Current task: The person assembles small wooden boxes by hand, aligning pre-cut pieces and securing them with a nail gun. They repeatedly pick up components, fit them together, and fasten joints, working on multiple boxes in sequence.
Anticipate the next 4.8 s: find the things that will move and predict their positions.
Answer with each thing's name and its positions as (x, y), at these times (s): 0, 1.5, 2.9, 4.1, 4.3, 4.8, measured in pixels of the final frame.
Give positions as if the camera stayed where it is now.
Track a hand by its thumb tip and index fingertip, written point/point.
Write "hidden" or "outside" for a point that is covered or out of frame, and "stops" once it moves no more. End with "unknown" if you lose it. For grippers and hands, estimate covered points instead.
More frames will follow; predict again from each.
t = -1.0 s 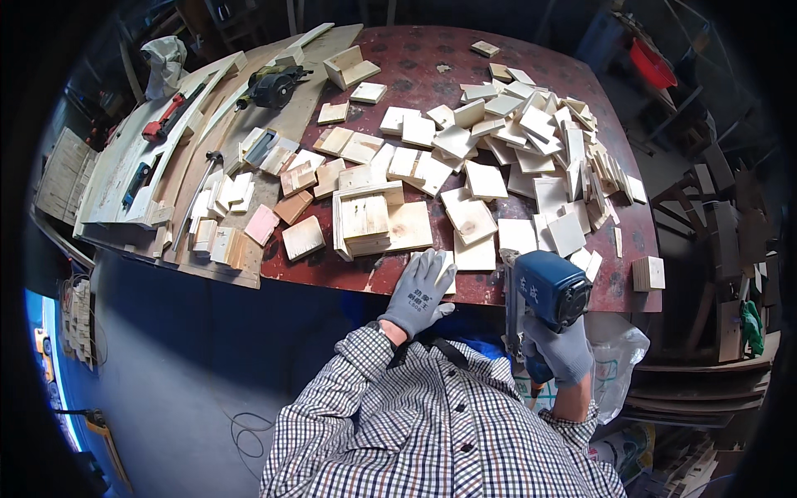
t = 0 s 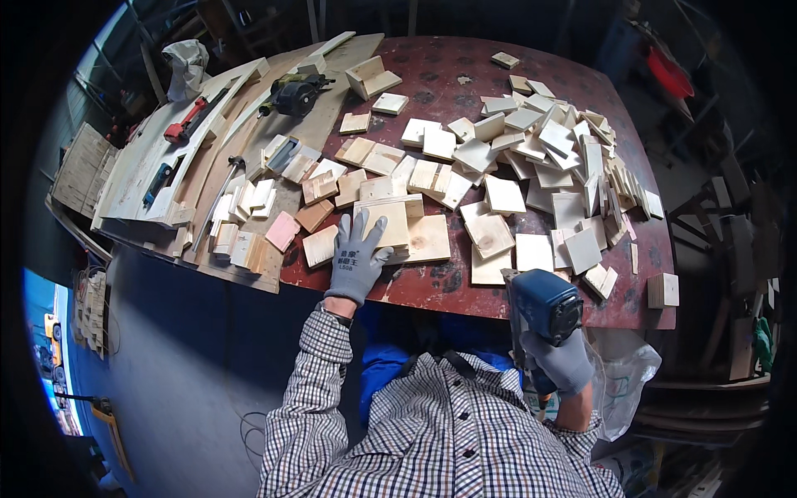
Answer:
blue pneumatic nail gun: (542, 314) (498, 307) (475, 245) (438, 212) (439, 212) (419, 217)
left hand: (387, 249)/(381, 219) (384, 247)/(366, 218) (389, 254)/(369, 219) (400, 248)/(350, 217) stops
right hand: (525, 335)/(525, 315) (481, 340)/(484, 322) (466, 271)/(462, 273) (435, 235)/(437, 233) (436, 235)/(438, 232) (419, 241)/(419, 237)

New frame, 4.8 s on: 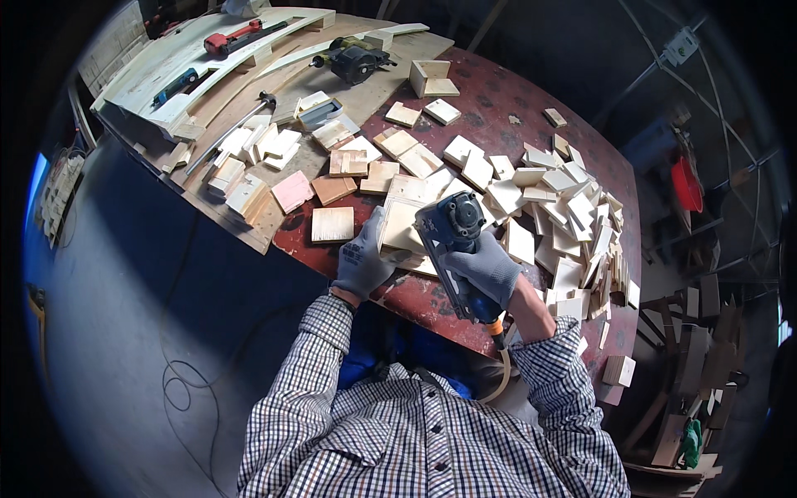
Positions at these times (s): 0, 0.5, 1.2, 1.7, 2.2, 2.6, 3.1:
blue pneumatic nail gun: (452, 237) (438, 244) (496, 282) (548, 375) (618, 382) (605, 337) (603, 332)
square pale wooden panel: (405, 227) (403, 227) (411, 228) (403, 235) (403, 227) (409, 224) (399, 264)
left hand: (408, 254)/(381, 209) (410, 254)/(380, 211) (410, 256)/(378, 209) (397, 264)/(392, 228) (389, 251)/(391, 230) (393, 243)/(399, 224) (396, 297)/(391, 267)
right hand: (446, 260)/(442, 254) (434, 273)/(431, 265) (479, 307)/(481, 295) (525, 394)/(528, 387) (600, 384)/(603, 380) (593, 345)/(607, 342) (583, 342)/(607, 337)

